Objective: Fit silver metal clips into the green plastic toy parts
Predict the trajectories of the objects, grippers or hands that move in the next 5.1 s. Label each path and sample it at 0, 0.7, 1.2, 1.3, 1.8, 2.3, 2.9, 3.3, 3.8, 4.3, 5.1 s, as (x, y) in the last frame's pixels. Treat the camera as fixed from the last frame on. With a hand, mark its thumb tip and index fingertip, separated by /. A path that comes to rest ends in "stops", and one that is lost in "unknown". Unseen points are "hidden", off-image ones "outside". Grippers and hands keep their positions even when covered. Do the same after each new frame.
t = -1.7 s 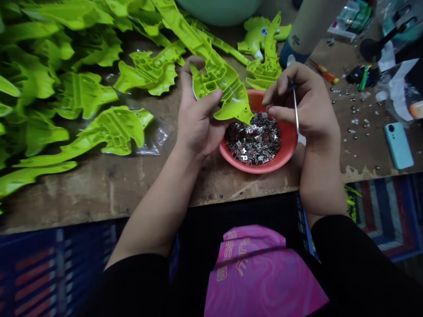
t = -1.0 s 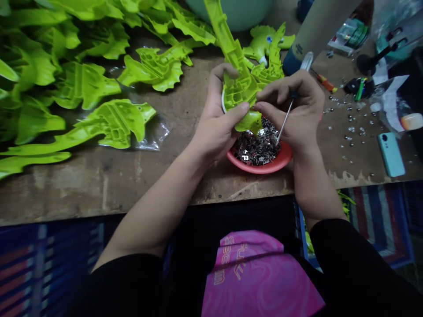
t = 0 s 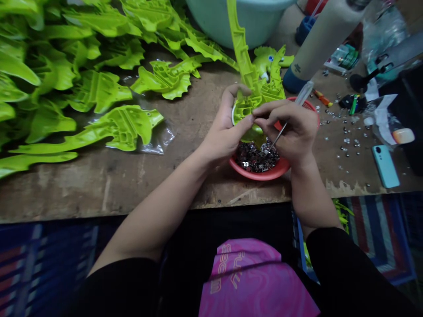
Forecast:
green plastic toy part: (248, 100) (249, 97) (247, 94) (247, 96) (235, 81) (244, 88) (251, 99) (254, 104) (254, 100) (259, 102) (258, 143)
clear-handled screwdriver: (291, 114) (289, 114) (285, 113) (285, 115) (298, 115) (316, 101) (301, 111) (312, 105) (295, 115) (292, 117) (291, 117)
left hand: (260, 121)/(248, 98) (262, 131)/(251, 105) (263, 131)/(249, 105) (261, 129)/(249, 103) (230, 98)/(227, 79) (231, 88)/(242, 91) (245, 98)/(247, 85) (251, 103)/(246, 91) (262, 122)/(245, 89) (264, 115)/(254, 97) (250, 143)/(265, 118)
right hand: (256, 123)/(263, 124) (255, 116)/(265, 115) (253, 118)/(253, 121) (254, 118)/(258, 119) (290, 118)/(294, 113) (300, 103)/(314, 98) (293, 117)/(297, 110) (295, 103)/(309, 104) (258, 119)/(286, 116) (258, 118)/(284, 126) (262, 123)/(278, 127)

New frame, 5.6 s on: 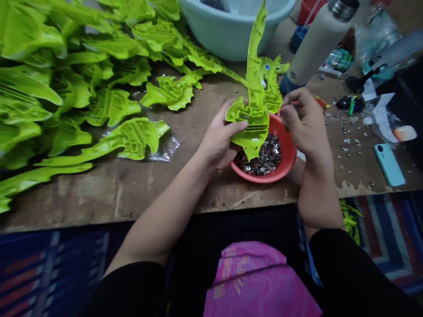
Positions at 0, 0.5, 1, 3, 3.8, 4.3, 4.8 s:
green plastic toy part: (171, 92) (171, 92) (171, 92) (163, 94) (277, 101) (225, 85) (249, 103)
clear-handled screwdriver: hidden hidden hidden (391, 233) (306, 166) (257, 128) (288, 109)
left hand: (255, 125)/(245, 105) (260, 119)/(247, 105) (255, 120)/(245, 107) (183, 125)/(161, 132) unknown

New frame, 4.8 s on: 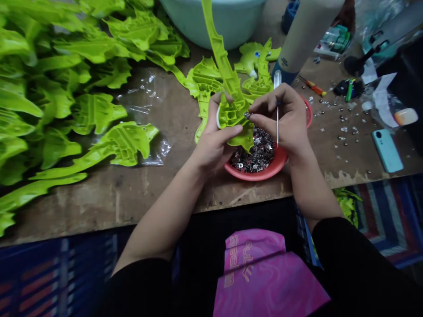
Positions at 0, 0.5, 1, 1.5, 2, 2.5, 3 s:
clear-handled screwdriver: (278, 106) (278, 110) (274, 114) (275, 114) (272, 115) (272, 119) (277, 116)
left hand: (247, 129)/(228, 100) (248, 127)/(227, 102) (249, 127)/(232, 102) (251, 126)/(232, 103) (249, 126)/(233, 103) (251, 125)/(236, 104) (253, 125)/(238, 106)
right hand: (244, 112)/(269, 109) (250, 124)/(265, 116) (248, 128)/(264, 119) (247, 130)/(266, 121) (245, 133)/(263, 122) (240, 133)/(260, 128) (243, 129)/(265, 120)

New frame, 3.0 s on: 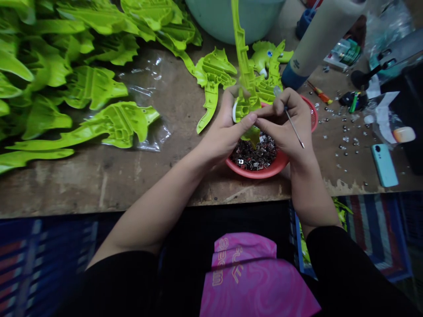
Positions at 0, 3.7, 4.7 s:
green plastic toy part: (248, 97) (246, 87) (249, 98)
clear-handled screwdriver: (287, 113) (307, 105) (300, 117)
left hand: (261, 117)/(246, 99) (246, 122)/(232, 81) (254, 125)/(243, 90)
right hand: (251, 121)/(273, 116) (294, 105)/(304, 104) (253, 129)/(283, 126)

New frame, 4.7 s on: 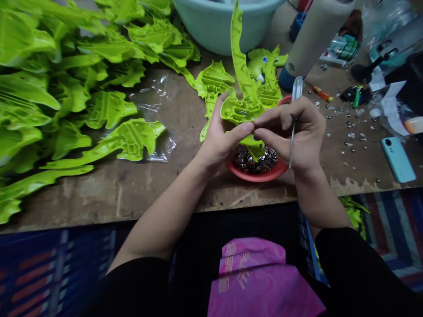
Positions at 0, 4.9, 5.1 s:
green plastic toy part: (213, 83) (239, 190) (269, 219)
clear-handled screwdriver: (295, 119) hidden (325, 206)
left hand: (251, 131)/(240, 97) (218, 160)/(237, 157) (248, 178)/(276, 191)

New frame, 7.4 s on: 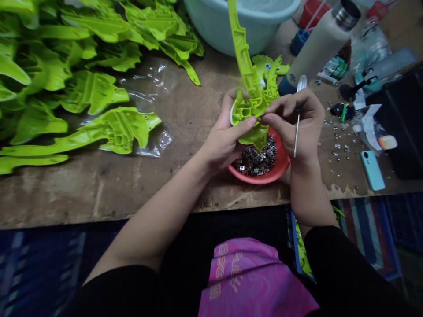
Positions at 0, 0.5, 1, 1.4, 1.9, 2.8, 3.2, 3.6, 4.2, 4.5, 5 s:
green plastic toy part: (250, 104) (251, 102) (250, 99) (257, 143) (253, 151) (259, 129) (231, 98) (217, 93) (216, 91) (215, 87) (229, 99)
clear-handled screwdriver: (299, 113) (291, 120) (291, 121) (297, 120) (291, 124) (345, 95) (277, 134) (254, 145) (258, 138) (256, 139) (284, 106)
silver metal clip: (260, 118) (257, 112) (256, 115) (259, 123) (254, 129) hidden hidden hidden hidden hidden hidden
left hand: (265, 124)/(249, 100) (263, 134)/(250, 107) (264, 133)/(248, 106) (252, 138)/(265, 116) (248, 136)/(261, 132) (242, 125)/(259, 112) (228, 106)/(228, 90) (215, 100)/(219, 87) (217, 94)/(217, 72) (209, 91)/(192, 49) (234, 108)/(217, 87)
right hand: (261, 115)/(278, 113) (260, 104)/(268, 109) (260, 111)/(272, 118) (263, 127)/(273, 140) (261, 130)/(272, 147) (260, 123)/(259, 110) (267, 138)/(267, 137) (257, 149)/(256, 151) (254, 144)/(254, 146) (256, 148)/(252, 151) (267, 114)/(261, 116)

